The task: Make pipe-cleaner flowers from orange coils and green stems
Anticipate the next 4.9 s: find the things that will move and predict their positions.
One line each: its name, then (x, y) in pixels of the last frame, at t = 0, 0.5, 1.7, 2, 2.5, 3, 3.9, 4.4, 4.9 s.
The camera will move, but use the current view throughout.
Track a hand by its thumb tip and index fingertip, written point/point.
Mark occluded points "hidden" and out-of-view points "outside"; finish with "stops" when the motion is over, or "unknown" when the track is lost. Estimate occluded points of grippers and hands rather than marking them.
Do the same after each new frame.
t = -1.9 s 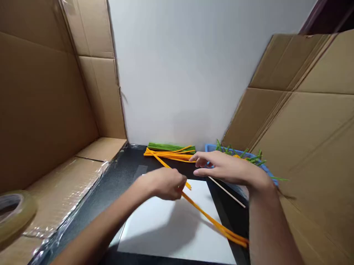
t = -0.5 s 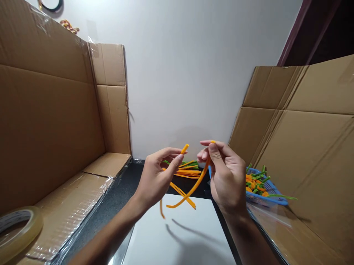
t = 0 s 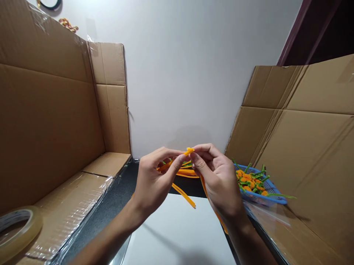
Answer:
orange pipe cleaner: (165, 167) (158, 170) (129, 185) (127, 171) (129, 176) (128, 174) (121, 188) (164, 166) (129, 169)
orange pipe cleaner: (206, 190) (195, 190) (191, 201) (192, 209) (202, 168) (221, 221) (240, 179) (201, 186) (206, 202)
left hand: (187, 158)/(188, 155) (186, 160)/(186, 158) (180, 163)/(191, 164) (176, 173)/(187, 177) (178, 158)/(182, 158) (176, 161)/(185, 165) (182, 164)/(180, 165) (189, 170)/(187, 170) (175, 160)/(181, 162)
right hand: (189, 153)/(190, 153) (192, 152)/(188, 154) (189, 159)/(190, 151) (184, 166)/(184, 156) (188, 159)/(182, 157) (185, 159)/(181, 169) (185, 163)/(181, 168) (188, 164)/(190, 181) (184, 161)/(182, 167)

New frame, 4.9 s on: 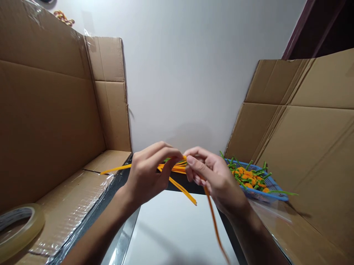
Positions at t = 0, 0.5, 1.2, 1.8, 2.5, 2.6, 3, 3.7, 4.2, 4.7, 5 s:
orange pipe cleaner: (129, 167) (159, 161) (131, 165) (126, 175) (126, 169) (126, 170) (122, 165) (141, 169) (140, 167) (161, 165) (160, 167)
orange pipe cleaner: (209, 200) (250, 181) (208, 165) (248, 173) (249, 173) (250, 172) (195, 168) (218, 174) (215, 170) hidden hidden
left hand: (177, 157)/(183, 160) (184, 157)/(182, 158) (181, 159)/(183, 159) (179, 157)/(181, 159) (175, 160)/(181, 164) (172, 162)/(182, 163) (175, 174)/(185, 173) (184, 168)/(191, 172) (181, 163)/(184, 169) (184, 163)/(180, 169) (181, 163)/(177, 171)
right hand: (185, 158)/(183, 164) (190, 159)/(184, 158) (186, 156)/(184, 160) (191, 161)/(186, 158) (192, 165)/(188, 161) (193, 165)/(187, 162) (191, 168)/(186, 172) (194, 168)/(195, 174) (194, 166)/(192, 170) (189, 171)/(185, 171) (187, 171)/(183, 173)

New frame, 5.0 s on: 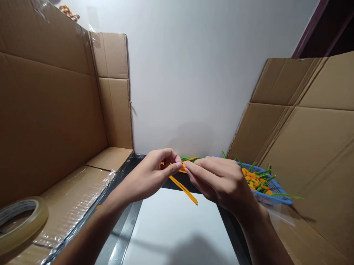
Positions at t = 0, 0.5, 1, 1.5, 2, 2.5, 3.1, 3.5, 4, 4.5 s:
orange pipe cleaner: (163, 165) (115, 196) (109, 202) (124, 187) (138, 174) (132, 165) (126, 161) (129, 161) (128, 153) (159, 151)
orange pipe cleaner: hidden hidden hidden (226, 212) (224, 197) (208, 169) (242, 180) (240, 191) (191, 167) (216, 185)
left hand: (184, 162)/(180, 170) (181, 162)/(177, 169) (184, 163)/(177, 173) (184, 163)/(180, 172) (186, 161)/(186, 167) (179, 159)/(180, 164) (174, 165)/(172, 176) (173, 167)/(172, 176) (170, 164)/(169, 168) (143, 143)/(146, 145)
right hand: (190, 170)/(186, 172) (190, 169)/(186, 173) (187, 172)/(184, 174) (188, 168)/(188, 178) (194, 166)/(194, 175) (187, 170)/(187, 168) (182, 173)/(198, 186) (181, 174)/(195, 189) (187, 168)/(202, 183) (217, 187)/(219, 200)

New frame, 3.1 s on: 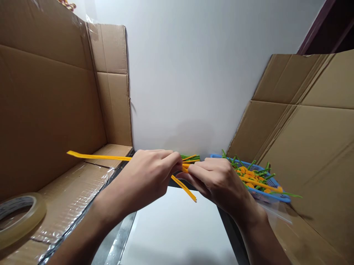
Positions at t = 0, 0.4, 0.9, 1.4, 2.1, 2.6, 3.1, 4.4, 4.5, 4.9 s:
orange pipe cleaner: (125, 158) (128, 158) (127, 150) (159, 148) (165, 152) (171, 156) (185, 191) (188, 129) (193, 127) (246, 189)
orange pipe cleaner: (243, 179) (242, 189) (191, 165) (215, 183) (203, 189) (184, 199) hidden (161, 127) (171, 135) (353, 215)
wooden stick: hidden hidden hidden (232, 206) (218, 183) (206, 149) (185, 203) hidden hidden hidden
left hand: (174, 163)/(172, 173) (173, 165)/(171, 174) (170, 162)/(169, 165) (142, 140)/(145, 142) unknown
right hand: (182, 171)/(198, 184) (181, 172)/(195, 187) (187, 166)/(202, 180) (217, 185)/(218, 198) (213, 169)/(210, 166) (210, 151)/(196, 153) (184, 203)/(191, 211) (185, 165)/(182, 173) (185, 166)/(183, 167) (195, 174)/(195, 168)

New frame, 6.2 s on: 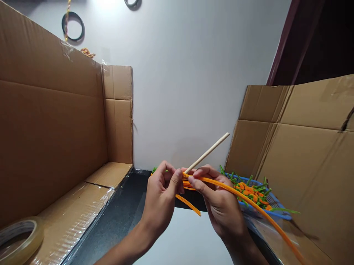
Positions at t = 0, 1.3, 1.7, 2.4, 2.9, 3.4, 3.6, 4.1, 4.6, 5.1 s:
orange pipe cleaner: (235, 192) (231, 189) (230, 185) (232, 193) stops
orange pipe cleaner: (296, 254) (288, 249) (291, 245) (287, 256) (282, 257) (288, 253) (287, 253) (291, 256) (286, 259) (282, 261)
wooden stick: (205, 155) (210, 168) (214, 170) (216, 178) (205, 165) (208, 163) (207, 163) (211, 164) (206, 163) (205, 161)
left hand: (183, 167)/(177, 179) (180, 172)/(179, 180) (183, 174)/(182, 170) (181, 174)/(183, 172) (179, 176)/(182, 172) (179, 177)/(182, 172) (178, 177)/(183, 172) (177, 173)/(183, 168) (176, 171)/(180, 171) (179, 164)/(179, 176)
right hand: (190, 179)/(195, 178) (191, 170)/(189, 168) (195, 167)/(190, 169) (190, 174)/(186, 171) (195, 167)/(193, 164) (195, 173)/(203, 172) (187, 174)/(189, 171) (187, 174)/(186, 169) (186, 173)/(184, 169) (186, 171)/(184, 171)

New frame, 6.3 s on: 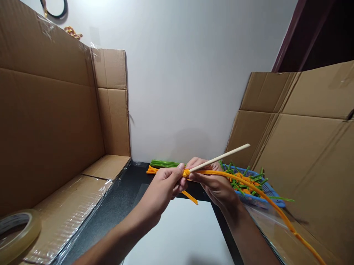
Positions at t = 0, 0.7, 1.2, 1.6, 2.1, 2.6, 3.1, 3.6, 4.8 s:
orange pipe cleaner: (246, 184) (249, 186) (248, 187) (240, 181) (235, 180) (231, 176) (233, 173) (228, 171) (219, 168)
orange pipe cleaner: (311, 250) (314, 255) (311, 255) (302, 253) (291, 243) (287, 242) (297, 235) (289, 234) (291, 186)
wooden stick: (215, 160) (215, 160) (217, 164) (216, 156) (214, 153) (212, 154) (210, 150) (209, 158) (193, 164)
left hand: (189, 162)/(182, 186) (187, 166)/(176, 188) (185, 168)/(175, 184) (191, 174)/(185, 170) (184, 163)/(181, 184) (193, 178)/(187, 172) (184, 169)/(181, 164) (183, 171)/(185, 167) (175, 168)/(170, 175)
right hand: (188, 173)/(188, 174) (189, 175)/(193, 174) (188, 174)/(187, 172) (193, 167)/(192, 167) (190, 168)/(188, 167) (190, 171)/(192, 171) (192, 162)/(192, 166) (189, 166)/(191, 166) (185, 169)/(183, 166)

